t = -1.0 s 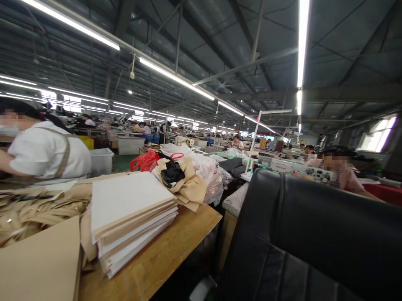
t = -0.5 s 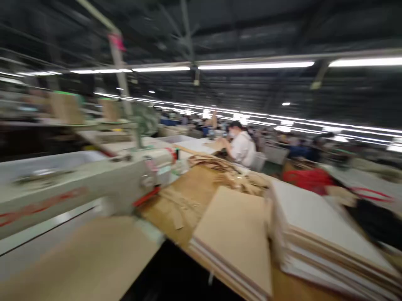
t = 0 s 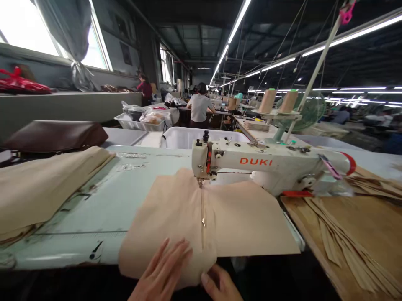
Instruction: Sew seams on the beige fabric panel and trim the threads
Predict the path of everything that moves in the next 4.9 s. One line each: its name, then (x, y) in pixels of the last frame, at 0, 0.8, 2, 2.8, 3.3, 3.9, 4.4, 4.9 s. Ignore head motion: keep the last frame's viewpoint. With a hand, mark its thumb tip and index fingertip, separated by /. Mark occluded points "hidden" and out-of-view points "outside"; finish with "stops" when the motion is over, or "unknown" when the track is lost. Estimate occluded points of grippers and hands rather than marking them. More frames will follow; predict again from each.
beige fabric panel with zipper: (198, 222) (199, 217) (196, 225) (200, 223) (201, 216) (196, 207) (190, 198) (192, 197)
left hand: (190, 297)/(193, 257) (177, 229)/(187, 213) (185, 273)/(208, 257) (190, 265)/(206, 253) unknown
right hand: (202, 276)/(189, 272) (206, 255)/(197, 247) (212, 259)/(208, 263) (212, 232)/(198, 220) (205, 212)/(198, 210) (204, 203)/(196, 196) (205, 188)/(204, 187) (206, 184)/(205, 182)

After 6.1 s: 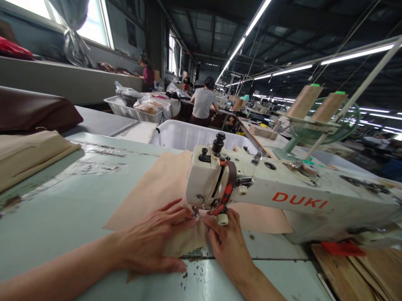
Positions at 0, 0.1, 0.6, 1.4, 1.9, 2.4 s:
beige fabric panel with zipper: (179, 196) (178, 194) (178, 194) (234, 261) (233, 258) (236, 289)
left hand: (185, 275)/(205, 223) (186, 274)/(205, 221) (189, 271)/(206, 221) (206, 268)/(214, 230) (199, 281)/(210, 237) (186, 272)/(202, 271)

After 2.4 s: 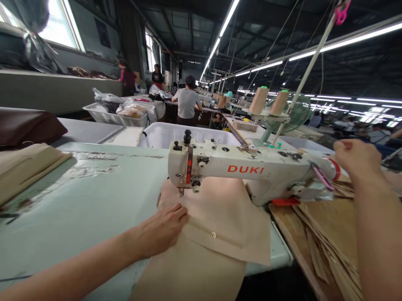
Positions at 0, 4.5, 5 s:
beige fabric panel with zipper: (210, 234) (167, 191) (181, 197)
left hand: (176, 229)/(187, 228) (161, 238)/(172, 218) unknown

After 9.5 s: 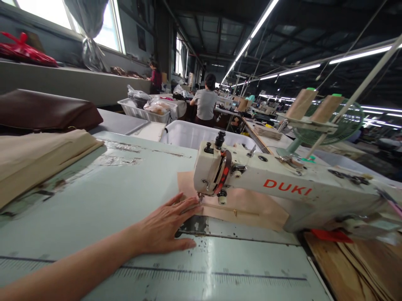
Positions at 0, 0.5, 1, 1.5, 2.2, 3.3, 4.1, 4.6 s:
beige fabric panel with zipper: (232, 206) (233, 205) (233, 206) (234, 204) (234, 205) (239, 270) (240, 285) (242, 280)
left hand: (195, 247)/(205, 208) (194, 247)/(205, 208) (192, 246)/(205, 211) (189, 242)/(204, 209) (190, 241)/(204, 205) outside outside outside

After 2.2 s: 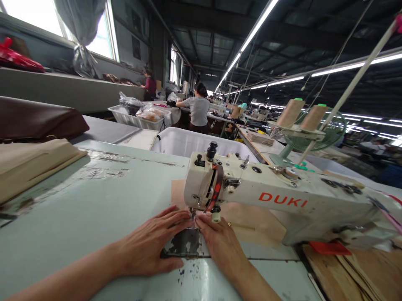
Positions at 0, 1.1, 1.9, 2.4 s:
beige fabric panel with zipper: (229, 219) (236, 300) outside outside
left hand: (180, 266)/(196, 222) outside outside outside
right hand: (205, 230)/(195, 217) outside outside outside

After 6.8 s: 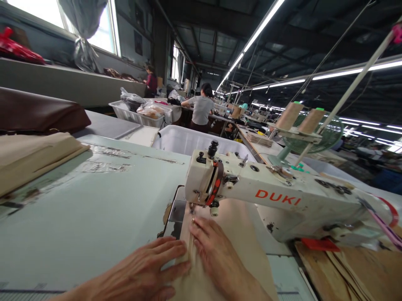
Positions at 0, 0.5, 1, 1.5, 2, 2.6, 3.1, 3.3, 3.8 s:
beige fabric panel with zipper: (226, 251) (220, 257) (222, 260) (221, 239) (219, 233) (219, 225) stops
left hand: (170, 290)/(196, 270) (172, 279)/(195, 260) (168, 290)/(193, 268) (173, 283)/(195, 250) (176, 264)/(198, 233) (187, 255)/(201, 226) (188, 256)/(201, 221) (187, 255)/(201, 219) (187, 247)/(201, 219)
right hand: (201, 241)/(188, 228) (199, 215)/(198, 215) (201, 226)/(200, 219) (198, 250)/(190, 236) (200, 238)/(192, 225) (202, 229)/(193, 216) (204, 228)/(198, 211) (204, 226)/(197, 210) (206, 222)/(203, 209)

